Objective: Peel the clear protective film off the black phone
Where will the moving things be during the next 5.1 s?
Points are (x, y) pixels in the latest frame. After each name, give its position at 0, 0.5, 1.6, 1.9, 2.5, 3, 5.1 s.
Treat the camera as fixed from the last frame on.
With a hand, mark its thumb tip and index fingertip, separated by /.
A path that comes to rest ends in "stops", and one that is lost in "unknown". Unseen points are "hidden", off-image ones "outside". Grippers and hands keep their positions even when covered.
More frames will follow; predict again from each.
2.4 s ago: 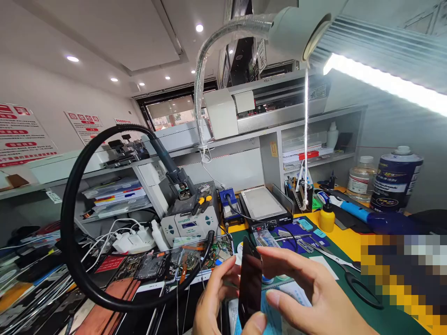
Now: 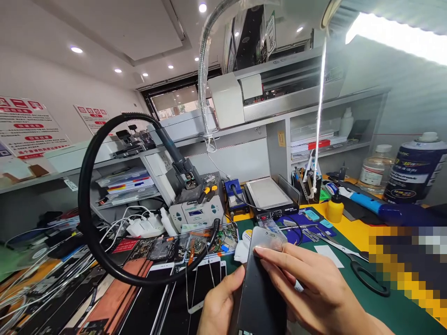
black phone: (261, 290) (261, 288) (263, 272) (263, 270) (258, 268) (254, 272) hidden
left hand: (245, 262)/(269, 262) (249, 278)/(264, 257) (259, 298)/(251, 252) (258, 295)/(252, 253) (255, 289)/(247, 249) (258, 288)/(242, 242) unknown
right hand: (275, 267)/(256, 255) (270, 266)/(257, 247) (279, 265)/(269, 227) (279, 265)/(270, 227) (277, 254)/(266, 230) (269, 255)/(258, 234) (269, 274)/(282, 295)

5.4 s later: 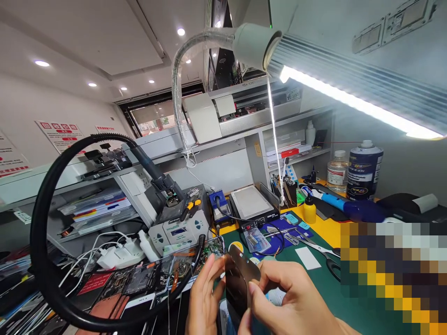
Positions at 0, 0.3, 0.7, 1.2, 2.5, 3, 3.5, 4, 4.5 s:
black phone: (235, 292) (236, 293) (235, 297) (231, 308) (191, 304) (186, 304) (181, 303) (181, 296) (196, 285)
clear protective film: (244, 276) (244, 276) (245, 277) (243, 282) (254, 265) (252, 264) (259, 259) (273, 286) (274, 313)
left hand: (202, 325)/(208, 261) (235, 308)/(206, 263) (244, 295)/(210, 267) (238, 298)/(206, 271) (192, 309)/(174, 264) unknown
right hand: (253, 282)/(266, 306) (255, 284)/(266, 307) (257, 282)/(269, 308) (254, 282)/(269, 306) (269, 247)/(280, 271) (272, 252)/(285, 275) (271, 245)/(286, 267) (262, 248)/(265, 248) (262, 261)/(264, 255)

